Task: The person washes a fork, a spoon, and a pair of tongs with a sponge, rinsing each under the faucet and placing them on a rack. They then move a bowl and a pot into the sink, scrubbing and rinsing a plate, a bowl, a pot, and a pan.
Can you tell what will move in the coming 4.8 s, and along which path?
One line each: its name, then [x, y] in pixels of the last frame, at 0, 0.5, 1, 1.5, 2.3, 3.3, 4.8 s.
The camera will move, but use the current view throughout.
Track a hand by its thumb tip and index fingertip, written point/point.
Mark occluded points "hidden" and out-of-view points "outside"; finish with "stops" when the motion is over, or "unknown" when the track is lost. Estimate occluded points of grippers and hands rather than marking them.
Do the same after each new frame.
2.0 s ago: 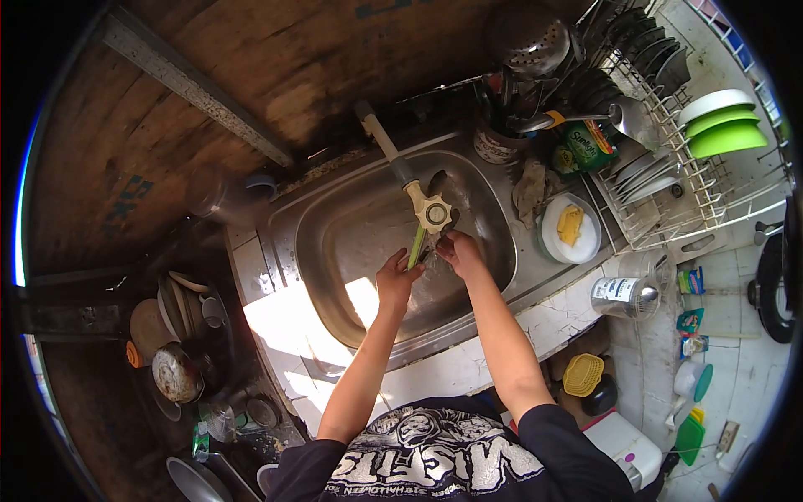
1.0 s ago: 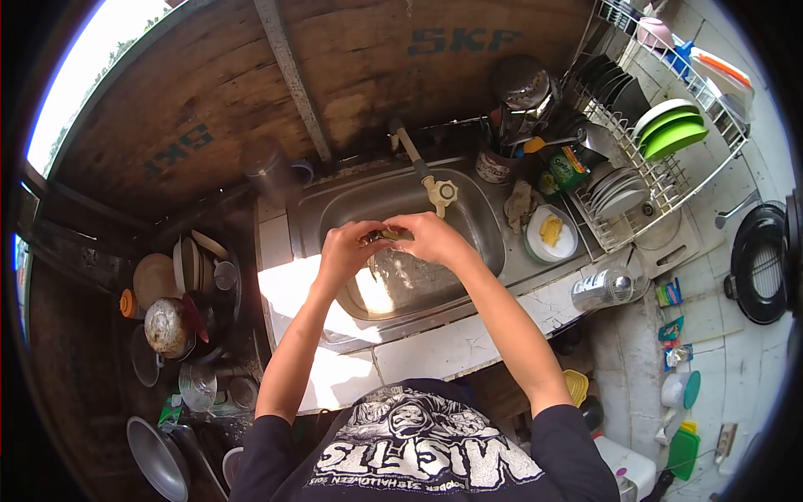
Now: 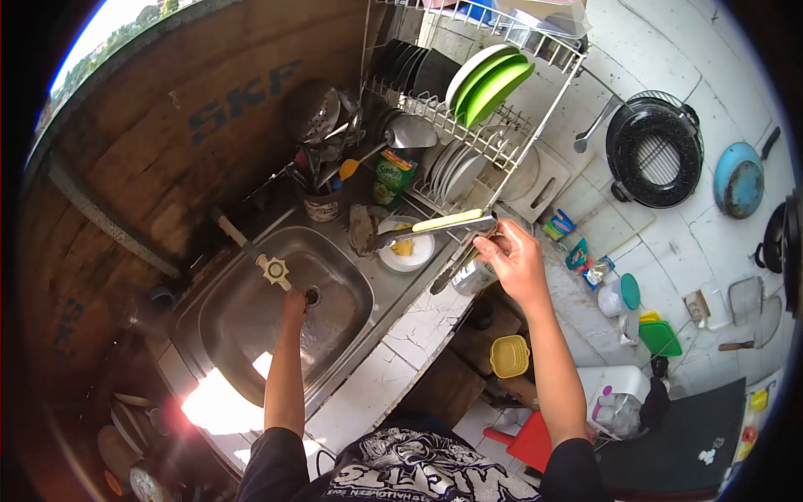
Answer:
green-handled metal tongs: [439, 231] [431, 205] [668, 98] [626, 76] [571, 101] stops
left hand: [302, 286]/[306, 295] [289, 325]/[286, 328] [286, 346]/[286, 350] [274, 355]/[273, 357] [274, 359]/[272, 357] [272, 388]/[270, 387] outside
right hand: [479, 242]/[484, 232] [467, 216]/[473, 214] [713, 98]/[705, 104] [658, 57]/[658, 72] [603, 61]/[605, 70] [479, 362]/[484, 365] [175, 473]/[178, 474]

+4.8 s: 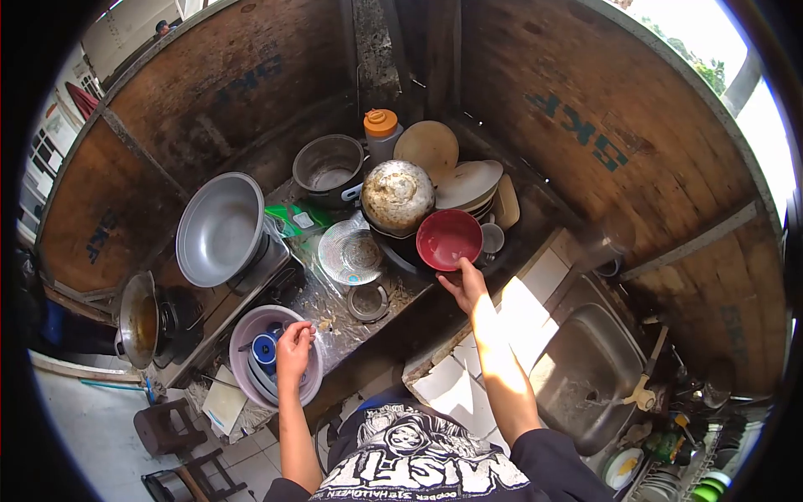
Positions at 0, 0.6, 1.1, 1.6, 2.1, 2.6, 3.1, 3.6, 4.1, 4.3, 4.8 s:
small round red bowl: [449, 240] [570, 375] [602, 395] stops
yellow-rimmed patterned plate: [467, 183] [467, 183] [467, 183] [469, 183] [495, 194] [579, 367] [573, 364] [573, 376] [588, 355] [582, 348] [582, 348]
scorched metal pot: [398, 196] [398, 196] [398, 196] [398, 196] [398, 196] [398, 196] [398, 202] [397, 203] [399, 202] [407, 196] [556, 263]
left hand: [307, 329]/[310, 325] [366, 300]/[370, 295] [361, 308]/[362, 302] [347, 317]/[346, 310] [346, 320]/[347, 314] [347, 233]/[346, 227] [358, 221]/[359, 204] [354, 207]/[357, 209] [357, 211]/[363, 214] [358, 208]/[366, 209] [513, 263]/[512, 258]
right hand: [457, 263]/[448, 261] [555, 387]/[546, 382] [582, 374]/[571, 367] [483, 198]/[477, 205] [539, 201]/[536, 212] [623, 377]/[619, 381] [554, 377]/[560, 379] [543, 392]/[549, 392] [554, 388]/[559, 388] [548, 393]/[555, 392] [560, 400]/[565, 399]

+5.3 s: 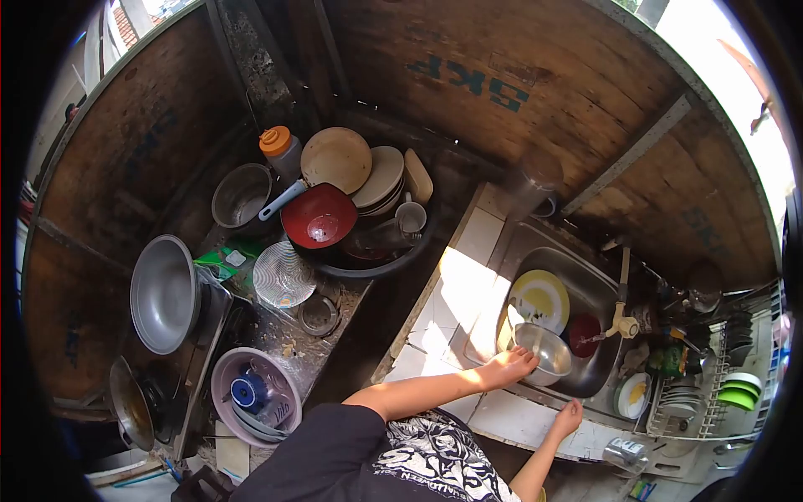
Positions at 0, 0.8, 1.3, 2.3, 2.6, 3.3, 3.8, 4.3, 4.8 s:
large squarish red bowl: [317, 216] [317, 216] [319, 217] [515, 333] [588, 336] [601, 334] stops
left hand: [522, 370]/[531, 361] [311, 251]/[304, 244] [302, 239]/[290, 234] [471, 331]/[468, 308] [447, 319]/[446, 294] [383, 261]/[376, 233] [396, 249]/[394, 214] [349, 234]/[336, 216] [283, 222]/[272, 205]
right hand: [569, 402]/[572, 398] [557, 369]/[563, 368] [560, 384]/[561, 381] [532, 367]/[524, 365] [584, 358]/[575, 358] [533, 358]/[528, 354] [540, 368]/[538, 365] [476, 304]/[476, 296] [386, 185]/[394, 194]

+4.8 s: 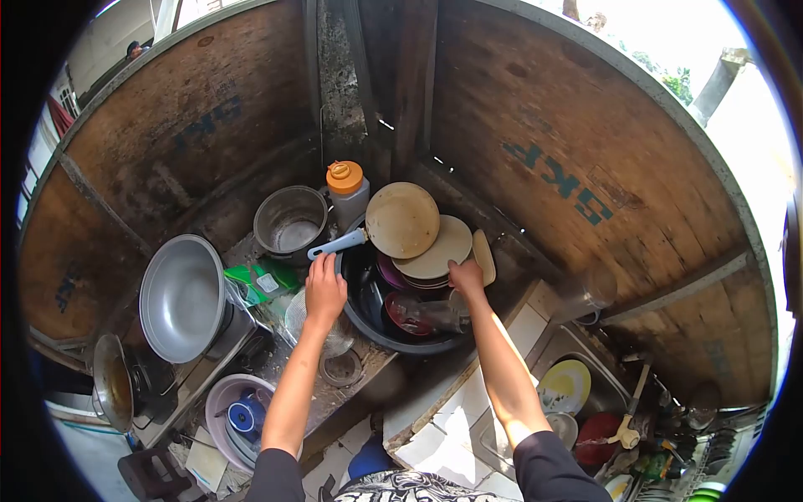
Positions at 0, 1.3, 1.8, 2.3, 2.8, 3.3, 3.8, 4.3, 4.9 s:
cream pan with blue handle: [401, 220] [555, 329] [583, 437] [589, 443] [589, 447] [587, 449] stops
white plate with yellow stain: [435, 247] [553, 445] outside outside outside outside outside outside [586, 451]
left hand: [340, 277]/[332, 255] [473, 369]/[467, 355] [534, 454]/[528, 443] [545, 463]/[539, 452] [543, 473]/[537, 467] [546, 468]/[539, 462] [537, 455]/[541, 445] [517, 454]/[519, 442] [468, 441]/[468, 427]
right hand: [451, 263]/[456, 273] [578, 472]/[581, 469] outside outside outside outside outside outside [580, 489]/[578, 484]

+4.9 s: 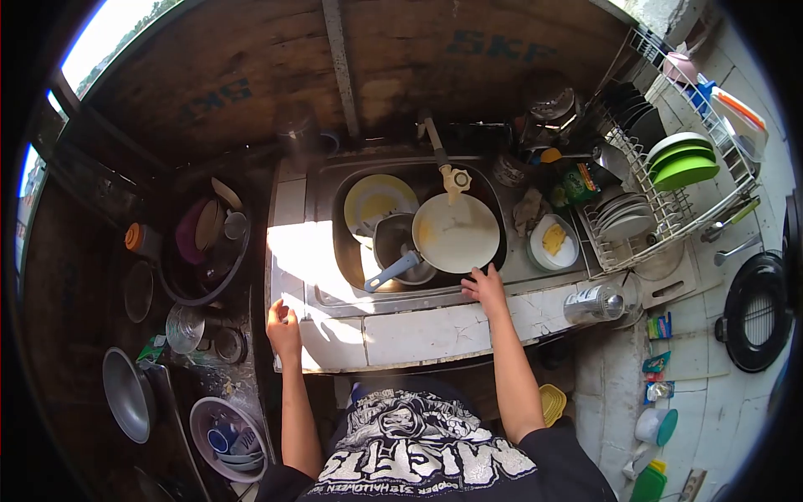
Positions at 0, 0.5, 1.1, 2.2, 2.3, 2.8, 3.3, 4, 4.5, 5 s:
beige bowl with brown rim: [208, 225] [208, 225] [208, 225] [203, 232] [201, 232] [218, 196] [355, 207] [369, 211] [374, 214] [381, 215]
left hand: [289, 310]/[280, 300] [262, 315]/[254, 305] [207, 260]/[202, 254] [191, 246]/[190, 245] [187, 248]/[186, 246] [192, 213]/[190, 207] [319, 208]/[316, 201] [343, 207]/[340, 197] [344, 217]/[343, 207] [343, 259]/[346, 248]
right hand: [478, 268]/[481, 265] [448, 309]/[444, 306] [446, 317]/[443, 316] [482, 312]/[478, 321] [482, 308]/[478, 316] [470, 284]/[469, 287] [503, 337]/[503, 338] [446, 308]/[452, 306] [439, 312]/[443, 309] [433, 313]/[438, 310]

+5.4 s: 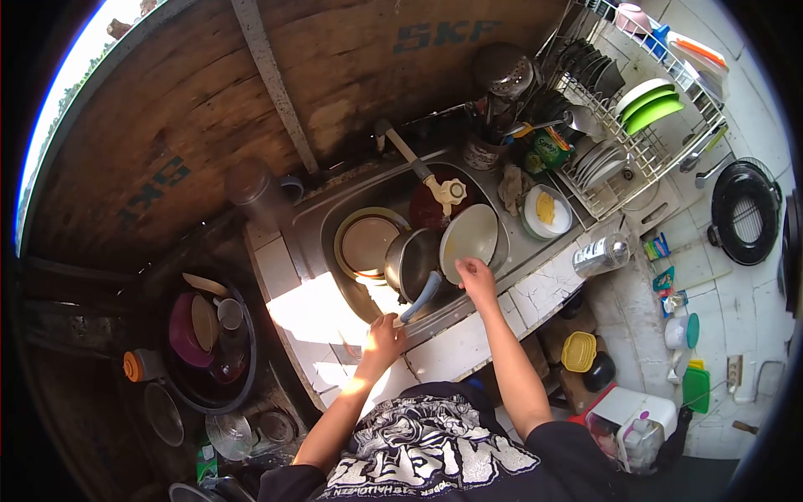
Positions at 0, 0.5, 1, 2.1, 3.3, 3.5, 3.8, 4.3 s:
white plate with yellow stain: [469, 243] [470, 241] [521, 234] [455, 288] [460, 285] [460, 284] [451, 293] [334, 333]
left hand: [399, 329]/[395, 316] [411, 337]/[408, 328] [407, 340]/[406, 330] [439, 310]/[434, 301] [451, 298]/[446, 293] [450, 298]/[446, 294] [438, 309]/[435, 301] [318, 371]/[312, 360]
right hand: [457, 264]/[462, 261] [444, 239]/[448, 241] [557, 233]/[552, 232] [491, 319]/[484, 308] [586, 389]/[578, 377] [533, 409]/[524, 397] [485, 284]/[472, 282] [428, 320]/[416, 312]

